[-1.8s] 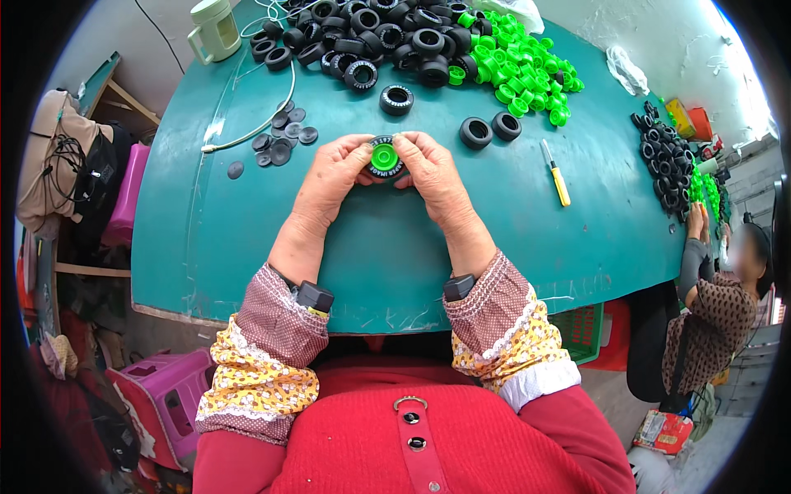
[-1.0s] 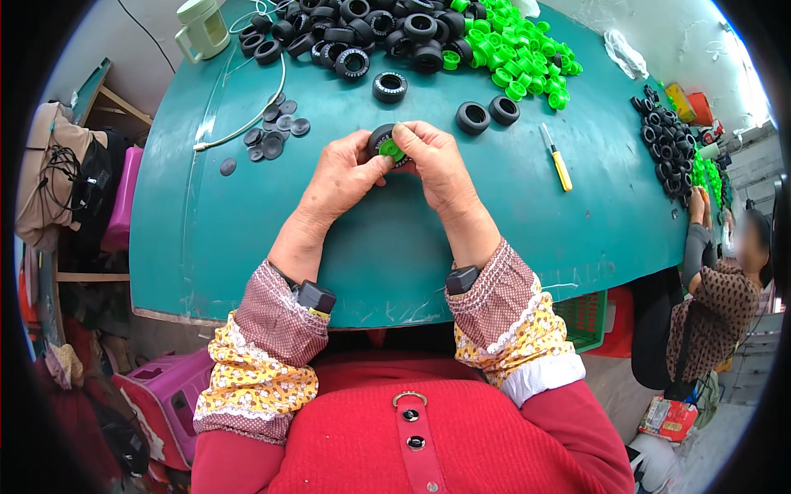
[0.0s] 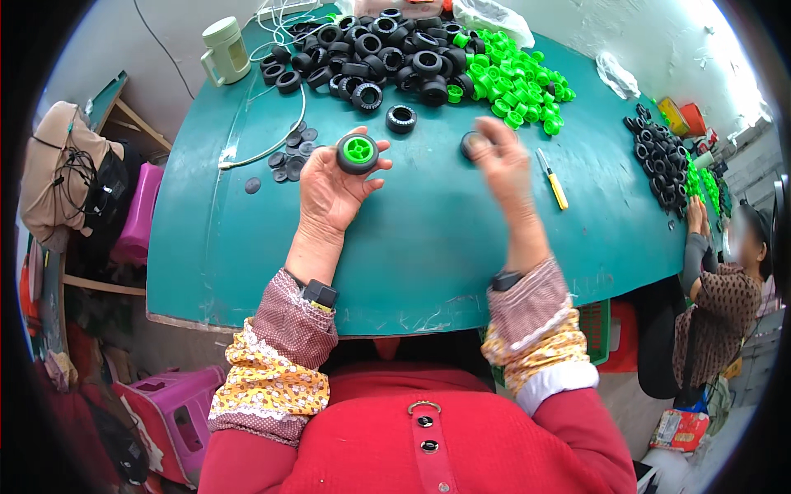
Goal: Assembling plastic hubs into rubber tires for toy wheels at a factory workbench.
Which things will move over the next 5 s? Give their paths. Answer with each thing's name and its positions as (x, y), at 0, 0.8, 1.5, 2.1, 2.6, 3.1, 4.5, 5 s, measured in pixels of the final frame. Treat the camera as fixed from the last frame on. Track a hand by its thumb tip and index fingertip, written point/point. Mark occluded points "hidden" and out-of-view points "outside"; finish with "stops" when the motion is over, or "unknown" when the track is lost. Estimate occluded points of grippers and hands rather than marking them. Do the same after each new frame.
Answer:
black toy tire with green hub: (357, 153) (352, 164) (343, 162) (352, 169) (355, 169) (360, 177) (362, 173) (366, 171)
yellow-handled screwdriver: (552, 180) (456, 158) (402, 190) (401, 186) (396, 193) hidden (402, 195) (402, 196)
left hand: (328, 137)/(368, 132) (368, 159)/(367, 146) (359, 159)/(359, 151) (371, 172)/(368, 161) (371, 177)/(369, 156) (357, 185)/(365, 159) (372, 180)/(368, 157) (380, 180)/(377, 157)
right hand: (472, 140)/(479, 120) (451, 153)/(435, 121) (390, 165)/(372, 155) (389, 177)/(379, 162) (384, 183)/(379, 167) (391, 200)/(380, 186) (385, 179)/(381, 160) (383, 178)/(377, 158)

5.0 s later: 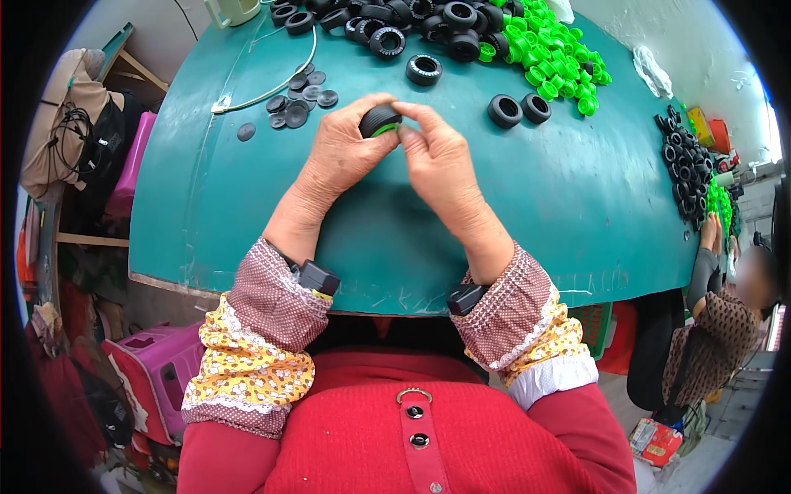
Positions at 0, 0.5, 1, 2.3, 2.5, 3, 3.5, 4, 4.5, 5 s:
black toy tire with green hub: (381, 122) (381, 130) (380, 130) (382, 127) (381, 128) (383, 130) (371, 118) (365, 112) (375, 112) (376, 123)
yellow-handled screwdriver: (420, 154) (412, 162) (409, 164) (418, 156) (420, 155) (415, 160) (430, 166) (532, 161) (542, 141) (542, 141)
left hand: (396, 134)/(395, 108) (396, 140)/(393, 120) (393, 142)/(390, 124) (394, 135)/(393, 109) (396, 136)/(393, 109) (394, 140)/(391, 119) (378, 124)/(374, 107) (345, 87)/(376, 106) (377, 107)/(386, 98) (380, 111)/(384, 109)
right hand: (400, 132)/(395, 108) (398, 138)/(398, 121) (396, 142)/(395, 123) (404, 136)/(404, 118) (405, 134)/(405, 116) (398, 140)/(401, 119) (422, 156)/(419, 131) (517, 159)/(519, 147) (403, 107)/(389, 107) (386, 125)/(384, 114)

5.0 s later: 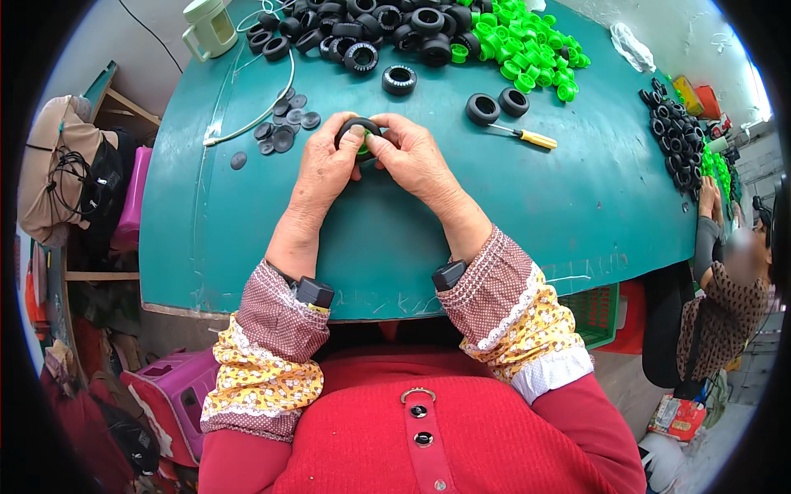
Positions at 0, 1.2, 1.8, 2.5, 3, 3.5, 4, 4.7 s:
black toy tire with green hub: (360, 138) (359, 158) (381, 138) (375, 145) (384, 135) (372, 148) (368, 145) (384, 127)
left hand: (361, 126)/(366, 124) (338, 113)/(362, 123) (371, 137)/(382, 140) (367, 145)/(381, 140) (371, 136)/(379, 133) (367, 137)/(377, 131) (362, 138)/(374, 136) (381, 124)/(393, 129)
right hand: (369, 139)/(367, 128) (344, 183)/(355, 140) (357, 169)/(368, 132) (357, 170)/(369, 131) (364, 159)/(382, 116) (359, 165)/(378, 123) (357, 169)/(370, 125) (364, 147)/(383, 111)

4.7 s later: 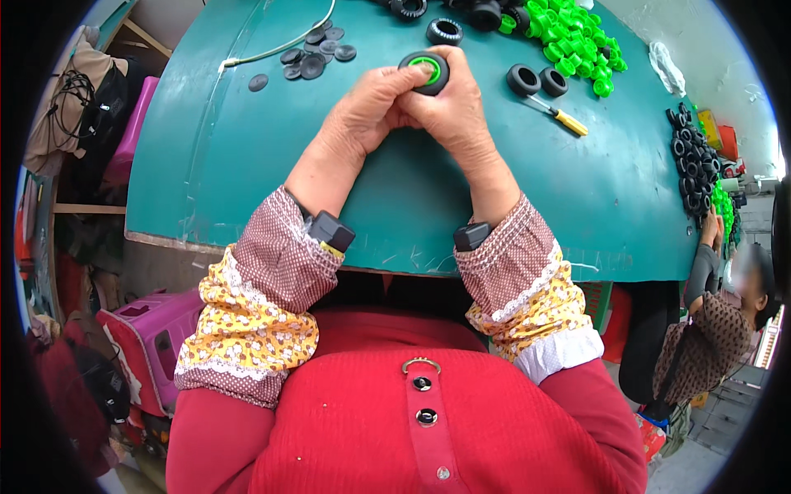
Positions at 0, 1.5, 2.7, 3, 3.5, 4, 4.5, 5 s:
black toy tire with green hub: (424, 73) (414, 110) (392, 11) outside (419, 90) (414, 102) (421, 90) (419, 99)
left hand: (424, 67)/(432, 77) (433, 114)/(423, 105) (405, 19)/(382, 11) outside (419, 95)/(415, 75) (424, 101)/(422, 88) (419, 85)/(420, 76) (414, 93)/(419, 83)
right hand: (399, 88)/(425, 58) (427, 105)/(434, 91) (324, 206)/(341, 225) (340, 213)/(327, 215) (412, 121)/(401, 135) (426, 102)/(415, 92) (434, 91)/(427, 84) (427, 101)/(428, 71)

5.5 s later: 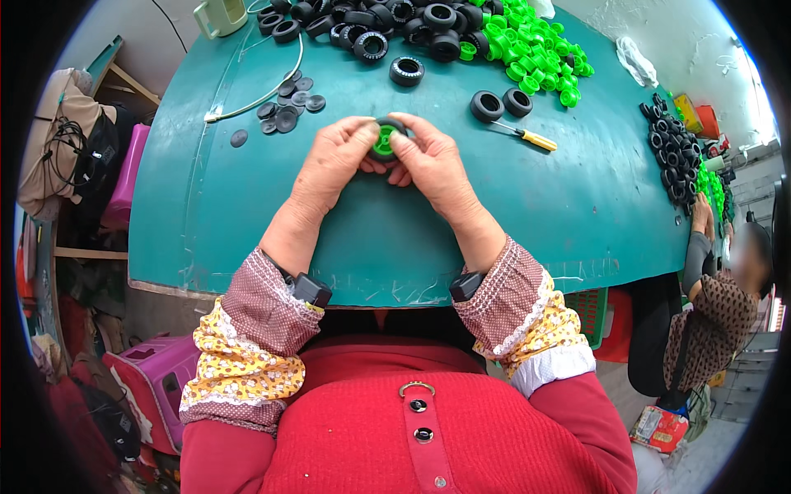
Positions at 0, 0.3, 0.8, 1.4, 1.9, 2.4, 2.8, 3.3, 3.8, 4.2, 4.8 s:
black toy tire with green hub: (387, 140) (385, 125) (394, 148) (389, 141) (396, 144) (396, 148) (392, 155) (400, 145) (386, 132) stops
left hand: (374, 128)/(383, 123) (365, 123)/(374, 119) (388, 138)/(399, 136) (386, 141)/(395, 145) (389, 140)/(397, 141) (390, 150)/(400, 148) (384, 146)/(391, 149) (389, 150)/(398, 144) (381, 131)/(381, 115) (373, 128)/(376, 119) (379, 121)/(386, 127)
right hand: (390, 139)/(387, 122) (381, 147)/(387, 115) (373, 172)/(397, 120) (374, 176)/(391, 121) (380, 168)/(398, 128) (376, 171)/(396, 133) (382, 187)/(385, 127) (376, 175)/(394, 129) (396, 142)/(396, 119) (387, 145)/(393, 130) (390, 136)/(393, 126)

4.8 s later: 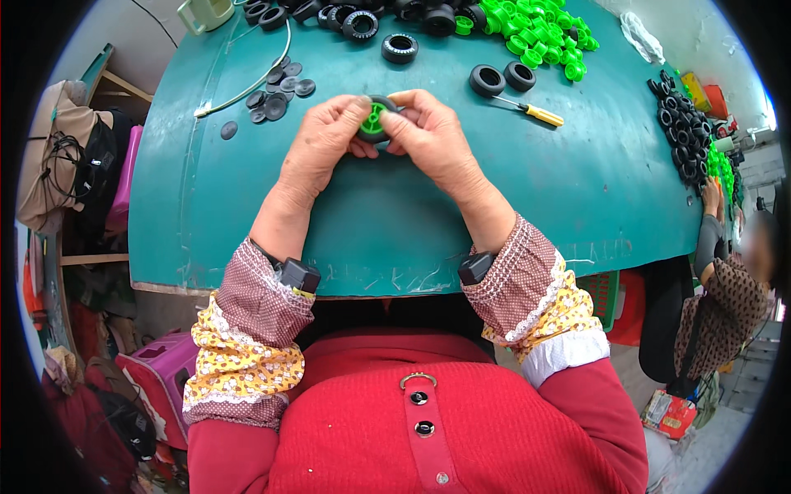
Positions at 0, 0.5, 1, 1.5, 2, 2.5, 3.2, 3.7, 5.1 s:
black toy tire with green hub: (376, 119) (377, 110) (374, 118) (377, 120) (367, 127) (390, 110) (380, 121) stops
left hand: (369, 102)/(378, 108) (356, 107)/(367, 99) (368, 119)/(372, 109) (366, 115)/(372, 113) (366, 105)/(373, 121) (361, 104)/(367, 109) (372, 114)/(372, 116) (372, 110)/(383, 97) (368, 117)/(373, 101)
right hand: (382, 117)/(386, 106) (381, 138)/(388, 84) (372, 148)/(380, 91) (369, 149)/(379, 97) (356, 153)/(368, 109) (418, 88)/(376, 121) (404, 94)/(375, 135) (372, 148)/(387, 93) (383, 137)/(385, 86)

